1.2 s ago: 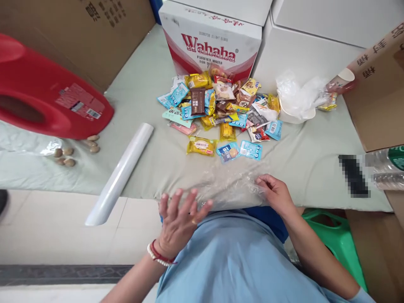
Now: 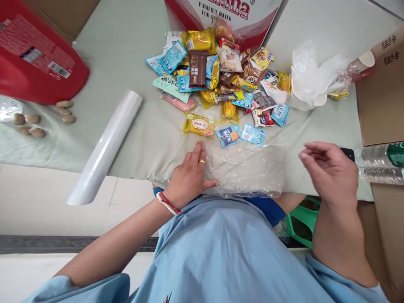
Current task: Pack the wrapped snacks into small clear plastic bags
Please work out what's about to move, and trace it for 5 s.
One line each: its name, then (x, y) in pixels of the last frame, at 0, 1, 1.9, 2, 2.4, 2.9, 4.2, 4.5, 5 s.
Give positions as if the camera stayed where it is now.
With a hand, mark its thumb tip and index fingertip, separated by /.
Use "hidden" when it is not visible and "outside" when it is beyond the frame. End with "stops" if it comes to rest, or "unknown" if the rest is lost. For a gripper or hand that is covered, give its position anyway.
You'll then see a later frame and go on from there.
black and white snack packet: (264, 101) (264, 101) (261, 96) (264, 93) (263, 133) (234, 162) stops
pink and white snack packet: (229, 60) (229, 60) (229, 60) (229, 60) (229, 60) (229, 60) (229, 60) (226, 59) (258, 116)
left hand: (214, 178)/(211, 149) (232, 163)/(231, 153) (223, 161)/(226, 147) (223, 161)/(225, 147) (220, 160)/(225, 146) (213, 159)/(222, 145) (214, 158)/(221, 147) (215, 159)/(222, 147) (218, 158)/(222, 143)
right hand: (294, 156)/(296, 146) (203, 203)/(198, 190) (267, 106)/(260, 101) (268, 100)/(262, 97) (278, 136)/(265, 126) (276, 107)/(274, 95) (254, 72)/(254, 64) (225, 74)/(227, 60) (265, 106)/(262, 109)

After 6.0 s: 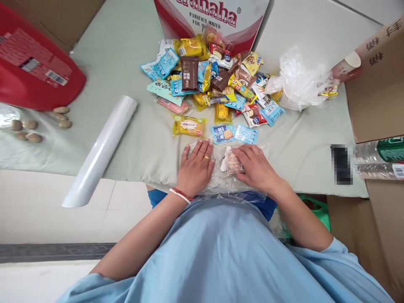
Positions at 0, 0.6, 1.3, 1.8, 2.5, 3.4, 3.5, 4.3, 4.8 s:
clear plastic film sheet: (224, 179) (224, 179) (224, 179) (224, 179) (219, 173) (223, 158) (223, 158) (242, 158) (219, 160)
pink and white snack packet: (234, 162) (222, 164) (224, 159) (224, 159) (232, 161) (232, 161) (232, 161) (232, 161) (225, 159)
left hand: (213, 160)/(214, 144) (212, 159)/(214, 144) (212, 160)/(214, 144) (205, 159)/(210, 145) (181, 187)/(200, 178) (193, 147)/(189, 149) (189, 147)/(185, 144) (226, 163)/(228, 152) (198, 155)/(204, 153)
right hand: (237, 172)/(229, 151) (225, 174)/(219, 154) (228, 168)/(222, 146) (229, 168)/(218, 151) (242, 185)/(235, 157) (258, 156)/(258, 158) (259, 158)/(259, 156) (234, 130)/(232, 130) (230, 167)/(217, 164)

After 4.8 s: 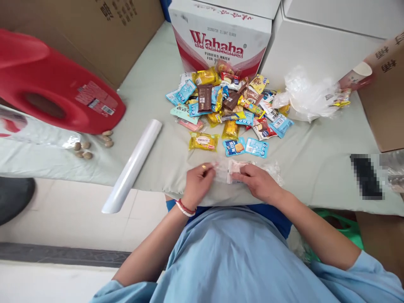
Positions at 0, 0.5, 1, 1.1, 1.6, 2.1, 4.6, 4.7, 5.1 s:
clear plastic film sheet: (230, 172) (229, 170) (254, 169) (258, 169) (254, 174) (232, 166) (353, 98) stops
pink and white snack packet: (236, 171) (236, 169) (247, 169) (251, 167) (242, 167) (233, 165) hidden hidden hidden
clear plastic film sheet: hidden hidden hidden hidden hidden hidden (312, 100) (307, 99) (260, 148)
left hand: (211, 167)/(217, 165) (221, 170)/(208, 153) (242, 169)/(243, 170) (245, 174)/(249, 173) (244, 182)/(250, 172) (228, 178)/(234, 172) unknown
right hand: (242, 178)/(229, 175) (242, 180)/(228, 179) (248, 186)/(232, 182) (256, 190)/(241, 187) (272, 174)/(270, 172) (242, 166)/(237, 167) (308, 118)/(315, 109) (304, 117)/(305, 112) (271, 147)/(273, 148)

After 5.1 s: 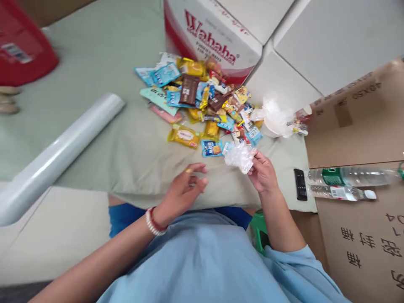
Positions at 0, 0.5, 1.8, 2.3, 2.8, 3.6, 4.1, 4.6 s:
clear plastic film sheet: (239, 157) (218, 170) (219, 173) (219, 179) (219, 171) (220, 177) (221, 177) (218, 183)
left hand: (207, 180)/(206, 170) (215, 175)/(208, 179) (202, 176)/(194, 169) (215, 180)/(211, 175) (212, 172)/(206, 174) (182, 155)/(187, 167) (197, 167)/(199, 175) (178, 165)/(180, 167)
right hand: (250, 157)/(249, 158) (227, 171)/(227, 172) (237, 170)/(237, 168) (232, 170)/(232, 167) (242, 161)/(240, 159) (252, 171)/(253, 173) (210, 165)/(209, 156) (228, 212)/(218, 214)

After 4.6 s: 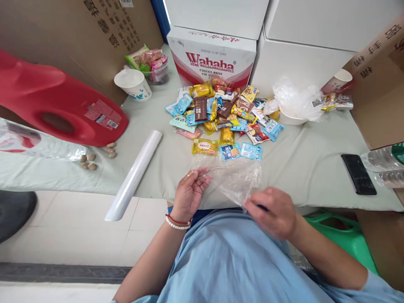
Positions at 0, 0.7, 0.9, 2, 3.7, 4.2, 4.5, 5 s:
clear plastic film sheet: (235, 180) (220, 175) (218, 174) (243, 181) (231, 185) stops
dark brown snack packet: (201, 109) (201, 109) (201, 109) (201, 109) hidden (228, 152) (231, 169) (233, 171)
left hand: (200, 169)/(203, 171) (185, 164)/(178, 168) (180, 172)/(169, 172) (216, 173)/(217, 165) (210, 177)/(213, 167) stops
right hand: (247, 206)/(237, 208) (260, 178)/(249, 177) (261, 185)/(250, 186) (277, 185)/(275, 183) unknown

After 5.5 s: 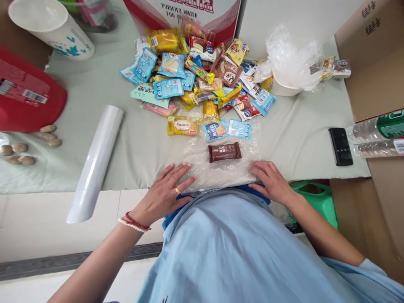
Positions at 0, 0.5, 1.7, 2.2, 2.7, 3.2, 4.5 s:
clear plastic film sheet: (222, 167) (219, 154) (237, 149) (201, 152) (219, 154) (238, 157) (240, 157)
dark brown snack packet: (225, 152) (225, 152) (230, 151) (216, 152) (219, 153) (235, 155) (239, 156)
left hand: (191, 193)/(196, 180) (182, 147)/(182, 150) (222, 153)/(225, 146) (175, 142)/(180, 140) (210, 150)/(211, 153) (227, 158)/(230, 148) (250, 179)/(258, 173)
right hand: (250, 186)/(248, 173) (260, 150)/(260, 156) (227, 128)/(225, 129) (219, 164)/(214, 161) (217, 165)/(212, 163) (242, 155)/(247, 147) (258, 156)/(252, 160)

